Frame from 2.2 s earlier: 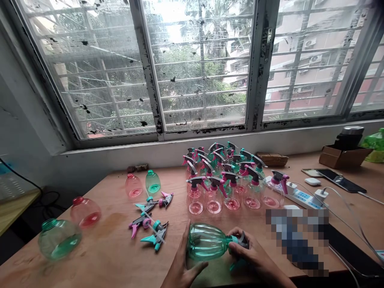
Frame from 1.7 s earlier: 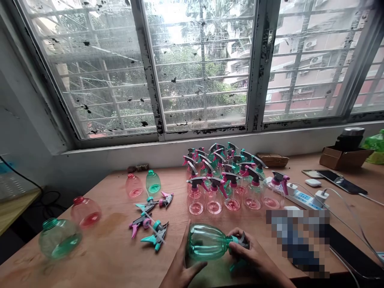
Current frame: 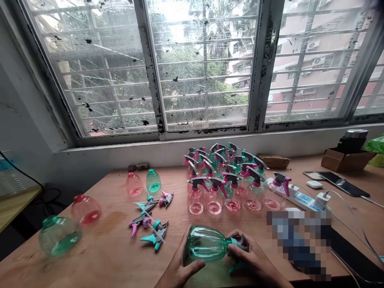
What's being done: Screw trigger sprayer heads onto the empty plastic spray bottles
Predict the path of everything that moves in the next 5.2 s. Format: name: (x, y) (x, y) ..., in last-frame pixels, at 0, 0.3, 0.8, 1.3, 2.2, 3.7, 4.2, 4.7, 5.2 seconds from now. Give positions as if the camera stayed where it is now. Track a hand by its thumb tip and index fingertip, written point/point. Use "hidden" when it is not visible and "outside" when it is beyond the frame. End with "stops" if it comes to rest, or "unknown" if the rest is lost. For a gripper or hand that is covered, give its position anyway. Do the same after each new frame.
left hand: (202, 261)/(194, 224) (203, 263)/(191, 222) (202, 264)/(188, 222) (203, 267)/(190, 223) (204, 264)/(190, 220) (205, 269)/(190, 222) (205, 270)/(188, 222) (205, 268)/(188, 222) (202, 265)/(188, 224)

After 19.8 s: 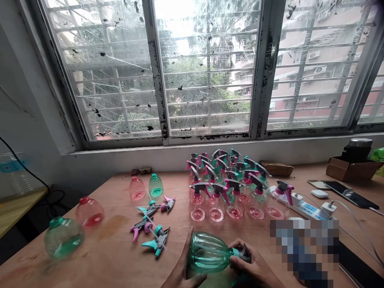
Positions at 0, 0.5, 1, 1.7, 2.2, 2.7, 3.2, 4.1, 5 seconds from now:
green spray bottle with teal and grey trigger head: (212, 253) (212, 253) (212, 253) (212, 253) (213, 255) (213, 252) (212, 251) (213, 253) (214, 263)
left hand: (204, 275)/(192, 228) (204, 276)/(192, 228) (206, 278)/(192, 230) (204, 273)/(194, 230) (203, 277)/(194, 231) (203, 273)/(194, 230) (205, 275)/(192, 228) (204, 274)/(193, 229) (200, 287)/(195, 236)
right hand: (231, 258)/(230, 255) (232, 254)/(230, 254) (231, 256)/(231, 256) (231, 256)/(232, 256) (232, 256)/(232, 256) (232, 255)/(232, 255) (231, 256)/(232, 254) (232, 259)/(234, 257) (235, 268)/(237, 268)

